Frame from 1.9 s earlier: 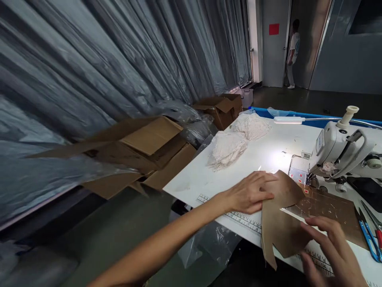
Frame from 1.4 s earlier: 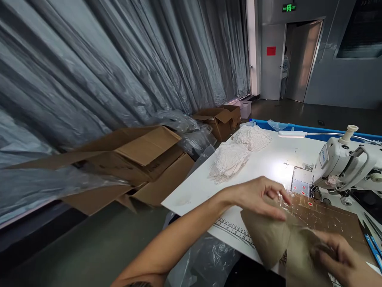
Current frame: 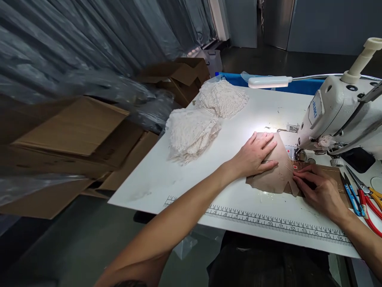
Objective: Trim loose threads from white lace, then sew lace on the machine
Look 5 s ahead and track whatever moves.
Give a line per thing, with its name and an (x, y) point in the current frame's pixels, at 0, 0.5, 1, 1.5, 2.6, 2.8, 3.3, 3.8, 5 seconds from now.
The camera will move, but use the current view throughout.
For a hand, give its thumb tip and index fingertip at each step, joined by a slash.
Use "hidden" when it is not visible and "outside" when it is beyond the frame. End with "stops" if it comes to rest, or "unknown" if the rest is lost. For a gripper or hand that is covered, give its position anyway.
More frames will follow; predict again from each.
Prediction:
tan fabric piece: (276, 166) (276, 153) (278, 156) (278, 157) (269, 154) (269, 153) (272, 164) (279, 156) (283, 133)
left hand: (278, 163)/(278, 145) (288, 190)/(283, 174) (290, 187)/(289, 172) (287, 188)/(290, 174) (285, 195)/(280, 174) (285, 185)/(280, 174) (291, 153)/(290, 156) (288, 148)/(286, 152) (290, 155)/(290, 155)
right hand: (296, 176)/(292, 174) (306, 167)/(303, 172) (289, 171)/(296, 187) (304, 169)/(303, 176) (332, 217)/(333, 222) (300, 200)/(289, 190) (291, 185)/(284, 180) (299, 181)/(288, 175) (299, 182)/(291, 168)

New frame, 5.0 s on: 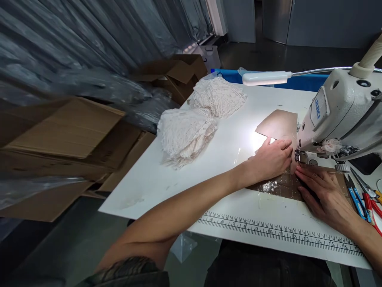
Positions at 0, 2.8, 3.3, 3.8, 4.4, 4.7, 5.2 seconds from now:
tan fabric piece: (283, 134) (291, 128) stops
stack of white lace pieces: (186, 136) (186, 136) (186, 136) (186, 136) (186, 136) (187, 137) (201, 150)
white lace piece: hidden hidden (241, 167) (284, 197) (301, 231) (295, 230) (292, 209)
left hand: (291, 157)/(290, 156) (173, 117)/(176, 117) (247, 158)/(248, 153) (292, 180)/(288, 171) (288, 186)/(285, 175) (201, 115)/(190, 103) (212, 134)/(194, 115)

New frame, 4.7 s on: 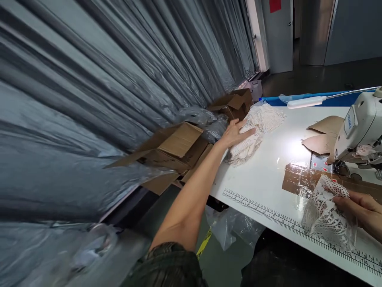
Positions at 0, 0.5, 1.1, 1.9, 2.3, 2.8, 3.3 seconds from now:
stack of white lace pieces: (245, 144) (253, 154) (258, 151) (249, 153) stops
white lace piece: (329, 212) (326, 196) (324, 198) (281, 172) (288, 164) (295, 156) (297, 153)
white lace piece: hidden hidden hidden hidden (304, 195) (325, 203) (331, 206)
left hand: (256, 130)/(249, 122) (262, 143)/(250, 130) (273, 152)/(271, 138) (241, 144)/(242, 148) (290, 166)/(293, 161) (295, 154)/(297, 156) (325, 182)/(323, 186)
right hand: (330, 202)/(329, 211) (331, 193)/(319, 180) (344, 199)/(330, 184) (286, 178)/(280, 168) (315, 166)/(301, 178) (337, 189)/(330, 172) (348, 195)/(333, 188)

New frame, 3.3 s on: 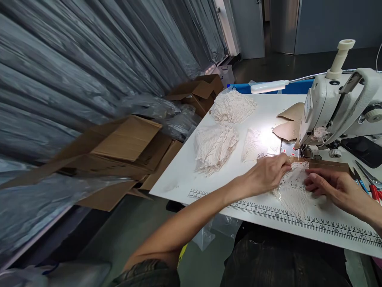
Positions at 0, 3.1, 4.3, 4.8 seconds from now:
white lace piece: (295, 188) (298, 174) hidden hidden
left hand: (290, 167)/(289, 171) (295, 167)/(289, 162) unknown

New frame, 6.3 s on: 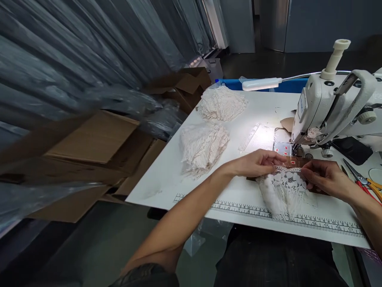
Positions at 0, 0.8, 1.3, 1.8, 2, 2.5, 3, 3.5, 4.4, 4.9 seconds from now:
white lace piece: (285, 188) (285, 170) (277, 169) (280, 168) (279, 168) (280, 166) (278, 167) (278, 167) (278, 168) (280, 159)
left hand: (276, 168)/(290, 163) (287, 173)/(294, 165) (290, 173)/(291, 176) (289, 170)/(288, 176) (288, 170)/(289, 172) (287, 169)/(289, 170) (286, 170)/(292, 171) (286, 168)/(288, 163) (289, 169)/(289, 162) (286, 162)/(292, 157)
right hand: (298, 169)/(300, 175) (296, 168)/(299, 167) (296, 172)/(291, 171) (301, 169)/(290, 164) (300, 169)/(290, 163) (307, 165)/(295, 158) (304, 172)/(290, 167) (301, 175)/(289, 170) (304, 175)/(289, 170) (299, 171)/(290, 165)

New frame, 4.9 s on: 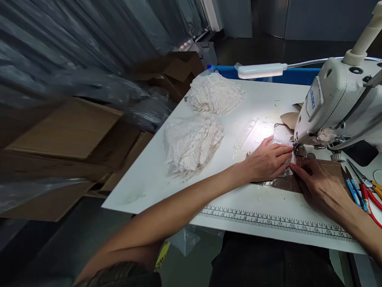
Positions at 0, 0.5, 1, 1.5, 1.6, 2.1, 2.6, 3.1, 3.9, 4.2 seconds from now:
white lace piece: (281, 159) (281, 157) (282, 158) (281, 153) (281, 153) (281, 150) (281, 147) (281, 143) (284, 141) (284, 138)
left hand: (288, 164)/(294, 158) (288, 162)/(293, 156) (289, 163)/(294, 156) (289, 163)/(294, 157) (289, 164)/(295, 157) (288, 164)/(292, 157) (288, 162)/(292, 160) (292, 157)/(293, 152) (291, 161)/(292, 161) (293, 156)/(291, 160)
right hand: (302, 173)/(291, 166) (302, 174)/(290, 166) (301, 174)/(291, 165) (303, 175)/(291, 165) (302, 175)/(291, 165) (304, 174)/(289, 165) (304, 173)/(290, 164) (305, 169)/(296, 156) (308, 159)/(307, 160) (311, 160)/(307, 161)

